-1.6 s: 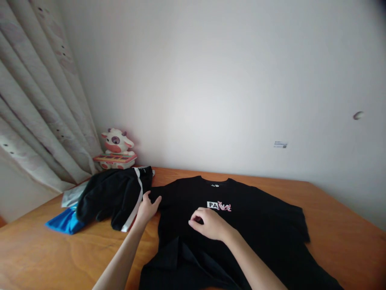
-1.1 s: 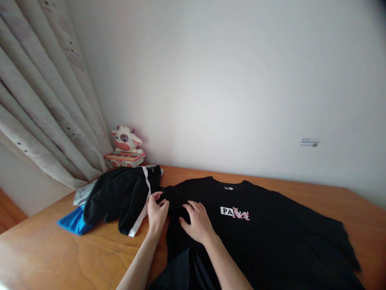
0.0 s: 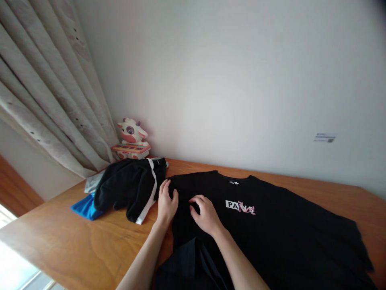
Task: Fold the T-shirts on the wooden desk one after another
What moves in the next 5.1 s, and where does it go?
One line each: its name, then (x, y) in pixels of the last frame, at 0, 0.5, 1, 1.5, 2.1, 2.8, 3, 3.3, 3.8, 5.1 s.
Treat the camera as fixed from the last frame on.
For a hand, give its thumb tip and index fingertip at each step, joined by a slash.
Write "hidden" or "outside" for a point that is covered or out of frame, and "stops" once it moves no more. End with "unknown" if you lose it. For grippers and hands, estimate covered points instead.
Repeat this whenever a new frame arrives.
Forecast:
left hand: (174, 189)/(172, 180) (192, 210)/(200, 194) (182, 204)/(186, 190) (182, 201)/(183, 191) (182, 201)/(183, 192) (179, 216)/(188, 210) (180, 217)/(190, 212) (183, 219)/(193, 212) (183, 220)/(192, 213) (186, 217)/(197, 207)
right hand: (192, 205)/(189, 202) (205, 191)/(214, 183) (206, 213)/(203, 190) (210, 213)/(207, 194) (211, 210)/(206, 199) (228, 193)/(223, 189) unknown

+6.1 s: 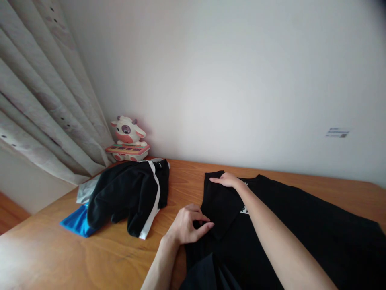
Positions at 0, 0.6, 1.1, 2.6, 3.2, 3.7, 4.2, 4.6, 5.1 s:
black T-shirt with pink print: (274, 238) (268, 245) (266, 245) (269, 246) (269, 256) (261, 258) (262, 258) (254, 256) (254, 257)
left hand: (212, 226)/(211, 224) (210, 226)/(211, 207) (207, 215)/(211, 213) unknown
right hand: (211, 181)/(219, 185) (229, 201)/(232, 198) (209, 200)/(207, 192) (212, 223)/(216, 201) (215, 272)/(204, 234) (195, 286)/(192, 237) (219, 247)/(211, 234) (232, 210)/(236, 208) (235, 211)/(235, 209)

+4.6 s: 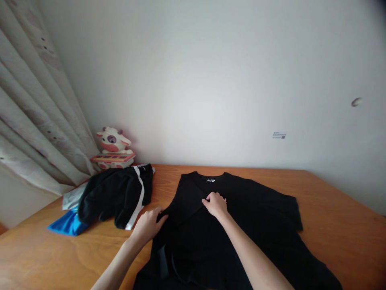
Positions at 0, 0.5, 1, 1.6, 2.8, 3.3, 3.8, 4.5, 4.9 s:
black T-shirt with pink print: (218, 230) (217, 231) (217, 225) (219, 220) (213, 220) (213, 222) (210, 222) (208, 224) (211, 222)
left hand: (165, 215)/(164, 215) (157, 214)/(160, 211) (166, 216)/(176, 212) (184, 177)/(184, 176) (199, 183)/(200, 178) (201, 188)/(200, 183) (191, 177)/(190, 178) (193, 178)/(192, 182) (209, 182)/(208, 184)
right hand: (204, 200)/(208, 198) (206, 200)/(206, 198) (192, 229)/(192, 226) (195, 219)/(194, 218) (196, 221)/(196, 221) (198, 214)/(198, 216) (251, 186)/(251, 187) (278, 200)/(283, 199) (247, 186)/(251, 174)

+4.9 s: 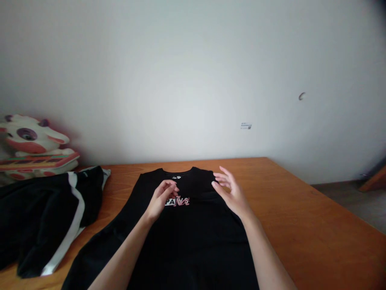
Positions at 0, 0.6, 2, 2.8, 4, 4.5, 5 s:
left hand: (175, 185)/(175, 186) (189, 194)/(186, 197) (192, 190)/(187, 187) (189, 199)/(193, 191) (182, 197)/(188, 191) (185, 201)/(192, 193) (226, 228)/(226, 225)
right hand: (217, 184)/(221, 169) (222, 213)/(218, 204) (217, 227)/(223, 225) (228, 216)/(235, 225) (235, 224)/(226, 210) (236, 220)/(233, 219) (237, 219)/(233, 219)

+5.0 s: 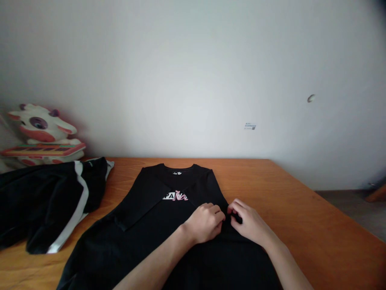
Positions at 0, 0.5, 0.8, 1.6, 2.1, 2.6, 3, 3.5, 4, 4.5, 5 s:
left hand: (222, 224)/(223, 221) (224, 222)/(227, 214) (228, 239)/(232, 218) (231, 244)/(233, 218) (232, 244)/(232, 219) (228, 251)/(234, 230) (200, 199)/(199, 189) (195, 197)/(195, 188) (194, 196)/(194, 188) (155, 183)/(156, 178) (159, 185)/(158, 177)
right hand: (234, 216)/(229, 215) (231, 204)/(229, 212) (209, 191)/(209, 184) (202, 169)/(208, 165) (204, 186)/(207, 178) (198, 174)/(210, 169) (201, 172)/(209, 168) (205, 171)/(206, 179) (203, 183)/(204, 182) (197, 183)/(205, 176) unknown

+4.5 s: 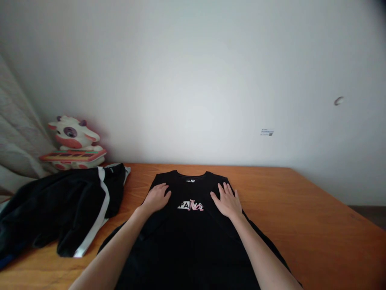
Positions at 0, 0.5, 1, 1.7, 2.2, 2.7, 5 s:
black T-shirt with pink print: (191, 234) (193, 228) (194, 219) (195, 218) (193, 218) (194, 215) (194, 235)
left hand: (171, 189)/(171, 184) (174, 192)/(172, 182) (178, 183)/(175, 176) (177, 182)/(175, 175) (166, 219)/(167, 201) (158, 218)/(162, 209) unknown

